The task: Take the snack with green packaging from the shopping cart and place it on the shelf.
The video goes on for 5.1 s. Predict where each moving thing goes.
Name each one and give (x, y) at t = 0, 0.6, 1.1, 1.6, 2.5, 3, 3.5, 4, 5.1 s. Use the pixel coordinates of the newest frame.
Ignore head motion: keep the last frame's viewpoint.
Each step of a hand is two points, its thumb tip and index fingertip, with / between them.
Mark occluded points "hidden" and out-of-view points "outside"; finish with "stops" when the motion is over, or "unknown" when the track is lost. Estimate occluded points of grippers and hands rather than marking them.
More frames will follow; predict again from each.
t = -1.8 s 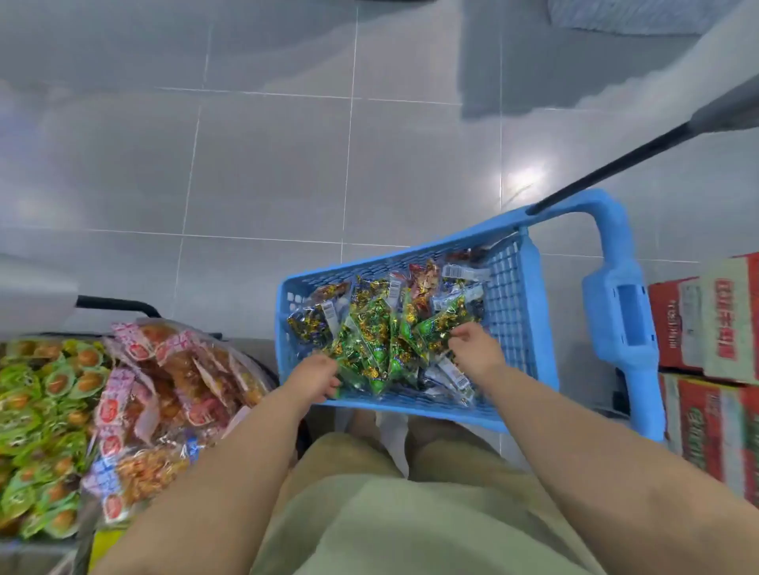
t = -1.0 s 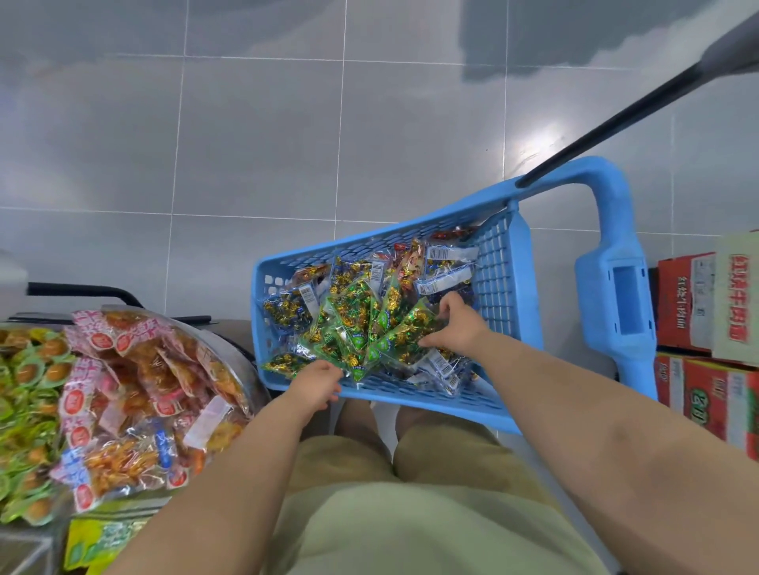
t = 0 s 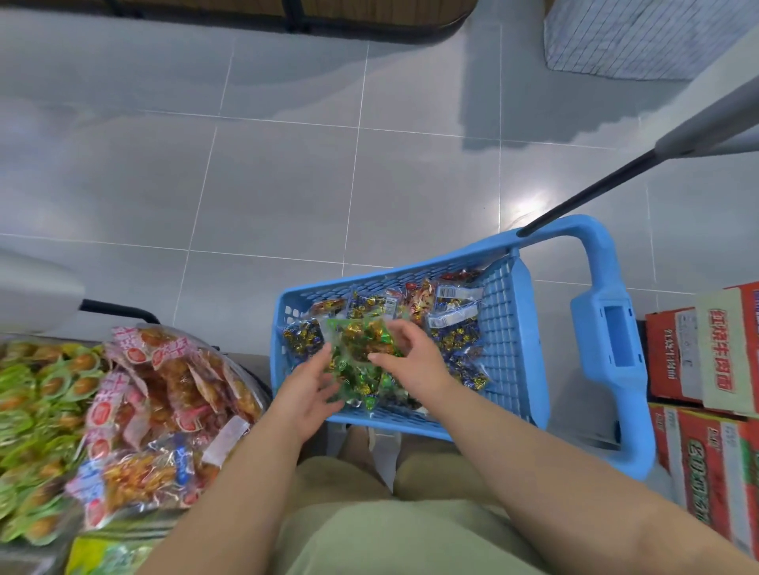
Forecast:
green beef snack packet: (358, 340) (329, 363) (325, 364) (315, 371) (307, 391) (213, 561) outside outside hidden
green beef snack packet: hidden (403, 349) (394, 346) (330, 356) (316, 383) (216, 547) outside outside hidden
green beef snack packet: hidden hidden hidden (390, 333) (383, 349) (240, 494) outside outside hidden
left hand: (332, 346)/(337, 359) (311, 348)/(321, 348) (323, 360)/(324, 351) (325, 345)/(331, 345) (306, 365)/(299, 368) (180, 550)/(183, 532) outside outside unknown
right hand: (366, 354)/(376, 323) (406, 347)/(411, 323) (382, 340)/(424, 330) (331, 376)/(326, 345) (385, 332)/(397, 345) (232, 472)/(239, 454) outside outside unknown

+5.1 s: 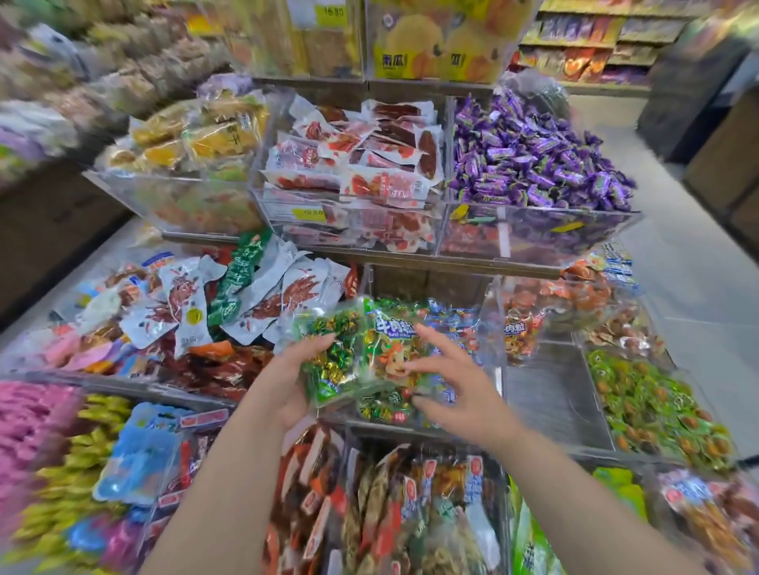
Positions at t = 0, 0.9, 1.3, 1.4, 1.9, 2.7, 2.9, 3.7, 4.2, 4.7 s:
green beef snack packet: (330, 356) (314, 302) (315, 298) (313, 298) (312, 302) (315, 302) (315, 300) (333, 292) (333, 307) (338, 306)
green beef snack packet: (336, 353) (307, 258) (326, 245) (326, 248) (321, 253) (323, 252) (321, 247) (352, 260) (354, 283) (379, 316)
green beef snack packet: (395, 346) (411, 294) (403, 286) (406, 286) (400, 280) (403, 288) (403, 290) (402, 282) stops
left hand: (340, 339)/(338, 339) (331, 300)/(317, 290) (327, 299)/(314, 287) (326, 301)/(314, 286) (321, 301)/(311, 288) (325, 302)/(314, 289) (326, 301)/(315, 288) (366, 291)/(335, 288) (356, 295)/(343, 303) (350, 293)/(332, 301)
right hand: (414, 397)/(395, 377) (410, 300)/(432, 292) (400, 290)/(419, 282) (401, 292)/(428, 286) (403, 282)/(421, 274) (405, 288)/(431, 285) (407, 297)/(429, 290) (377, 327)/(386, 307) (394, 327)/(379, 328) (399, 331)/(414, 313)

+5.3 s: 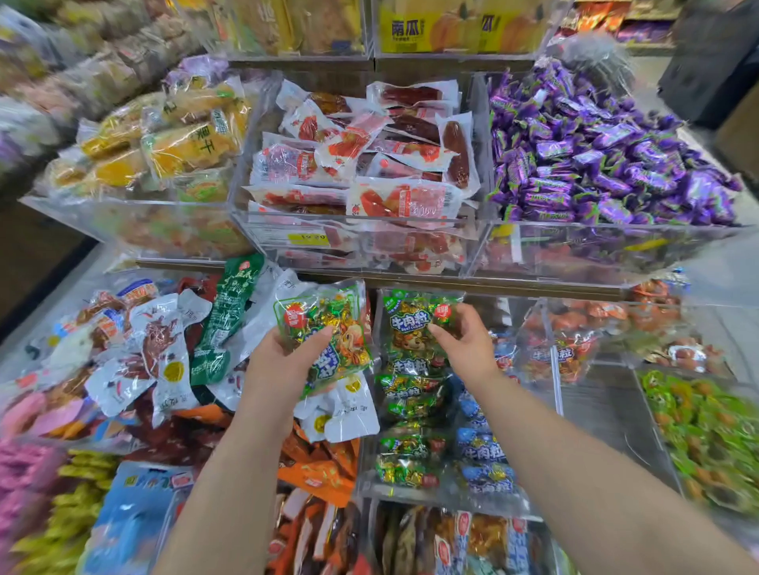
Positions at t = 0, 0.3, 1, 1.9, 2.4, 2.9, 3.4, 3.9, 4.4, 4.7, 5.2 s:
green beef snack packet: (325, 338) (330, 338) (337, 348) (386, 358) (456, 342) (456, 335) (440, 334) (422, 354) stops
white meat snack pouch: (342, 405) (342, 405) (342, 405) (342, 405) (407, 428) (390, 417) (304, 366) (347, 378) (338, 370) (334, 363) (351, 368)
left hand: (328, 325)/(313, 329) (335, 331)/(321, 331) (342, 342)/(330, 340) (377, 332)/(368, 333) (390, 403)/(373, 352) (382, 383)/(361, 383) (334, 319)/(320, 314) (331, 342)/(336, 333) (364, 377)/(354, 322) (355, 367)/(356, 306) (382, 359)/(384, 315)
right hand: (427, 326)/(440, 310) (419, 346)/(459, 313) (408, 329)/(455, 313) (420, 343)/(414, 328) (454, 345)/(470, 341) (457, 344)/(464, 330) (475, 346)/(476, 342) (448, 363)/(447, 352) (452, 355)/(449, 346) (424, 368)/(462, 328) (420, 368)/(460, 305)

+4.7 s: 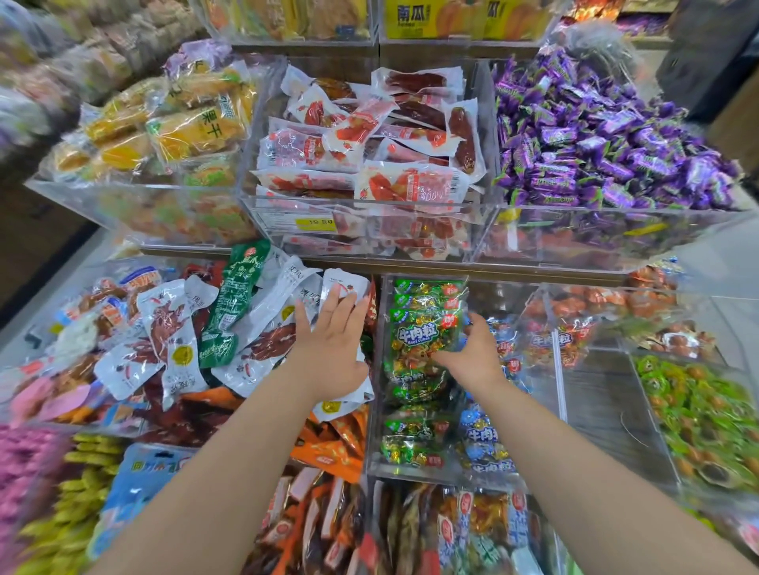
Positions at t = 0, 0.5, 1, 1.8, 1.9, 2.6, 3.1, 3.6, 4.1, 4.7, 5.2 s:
white meat snack pouch: (344, 344) (361, 349) (342, 338) (349, 328) (346, 327) (372, 351) stops
left hand: (362, 351)/(362, 291) (389, 342)/(390, 299) (344, 375)/(356, 333) (378, 343)/(375, 312) (384, 344)/(383, 323) outside outside outside outside outside outside
right hand: (428, 352)/(465, 313) (424, 353)/(463, 290) (425, 335)/(456, 281) (414, 367)/(471, 300) (425, 363)/(474, 310) outside outside outside outside outside outside

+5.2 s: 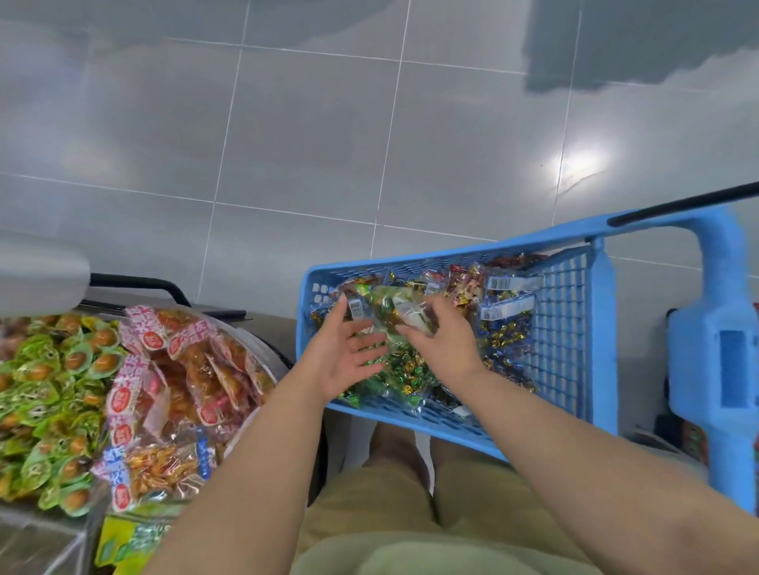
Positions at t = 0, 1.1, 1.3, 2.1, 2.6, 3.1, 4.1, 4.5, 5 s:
green beef snack packet: (394, 308) (332, 353) (318, 360) (307, 372) (263, 521) outside outside outside outside
green beef snack packet: (401, 356) (385, 315) (344, 338) (329, 356) (280, 475) outside outside outside outside
green beef snack packet: hidden (387, 379) (387, 379) (405, 357) (307, 489) outside outside outside outside
left hand: (350, 299)/(379, 325) (330, 315)/(334, 324) (336, 336)/(332, 324) (320, 346)/(298, 344) (271, 470)/(284, 449) outside outside outside outside
right hand: (400, 324)/(410, 307) (386, 304)/(413, 296) (349, 313)/(358, 311) (406, 354)/(432, 317) (314, 490)/(293, 448) outside outside outside outside

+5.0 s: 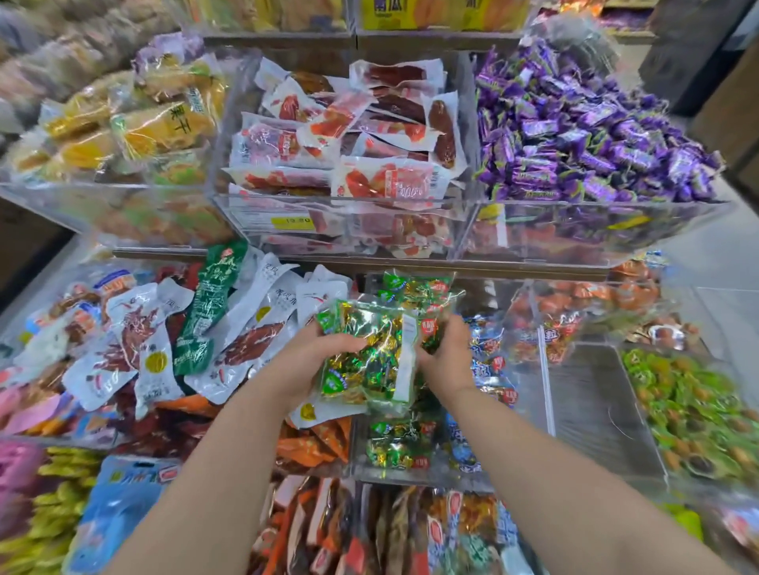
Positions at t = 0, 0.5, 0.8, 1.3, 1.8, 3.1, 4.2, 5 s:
green beef snack packet: (358, 353) (358, 357) (357, 356) (386, 356) (384, 356) (353, 344) (169, 345) (418, 370)
green beef snack packet: (374, 353) (371, 355) (371, 354) (404, 350) (492, 330) (418, 365) hidden hidden
white meat snack pouch: (325, 313) (325, 313) (325, 313) (325, 313) (325, 313) (325, 313) (257, 284) (242, 339)
left hand: (372, 338)/(335, 310) (371, 338)/(332, 311) (368, 337)/(329, 316) (411, 342)/(381, 318) (386, 311)/(354, 317) (369, 326)/(330, 310) (166, 323)/(133, 314) (425, 338)/(406, 333)
right hand: (405, 343)/(431, 321) (410, 363)/(444, 299) (398, 355)/(446, 285) (445, 343)/(441, 334) (484, 348)/(495, 320) (407, 390)/(441, 368) (251, 306)/(286, 312) (428, 390)/(439, 360)

